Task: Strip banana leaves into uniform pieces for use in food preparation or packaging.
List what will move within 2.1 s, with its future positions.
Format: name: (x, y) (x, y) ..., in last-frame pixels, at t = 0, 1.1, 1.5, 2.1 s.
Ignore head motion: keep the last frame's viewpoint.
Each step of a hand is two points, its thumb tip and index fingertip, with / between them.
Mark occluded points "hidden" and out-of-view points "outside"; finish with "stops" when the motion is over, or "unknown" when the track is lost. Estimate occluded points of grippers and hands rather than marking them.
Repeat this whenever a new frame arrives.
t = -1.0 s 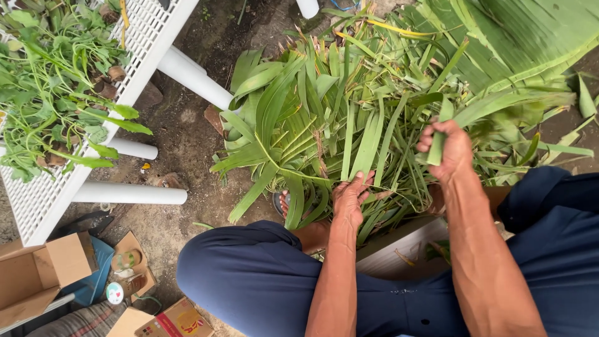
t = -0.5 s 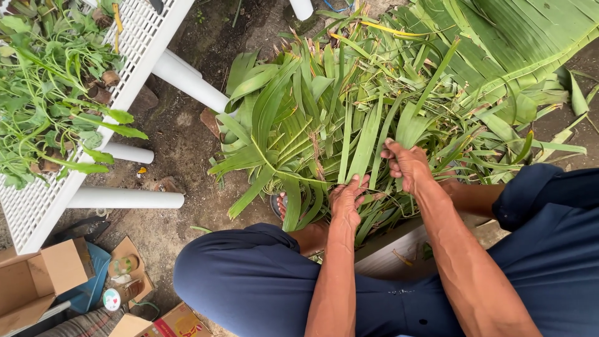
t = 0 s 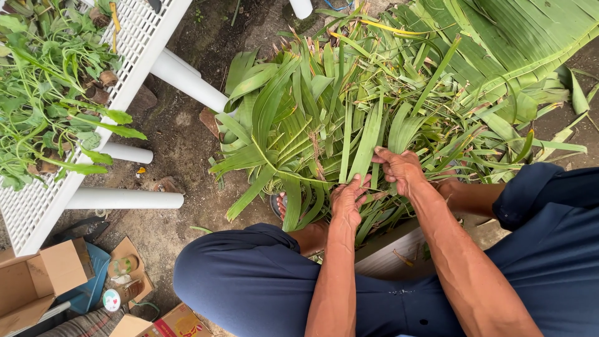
right hand: (375, 149)/(387, 158) (374, 154)/(384, 154) (376, 153)/(384, 154) (373, 152)/(383, 143)

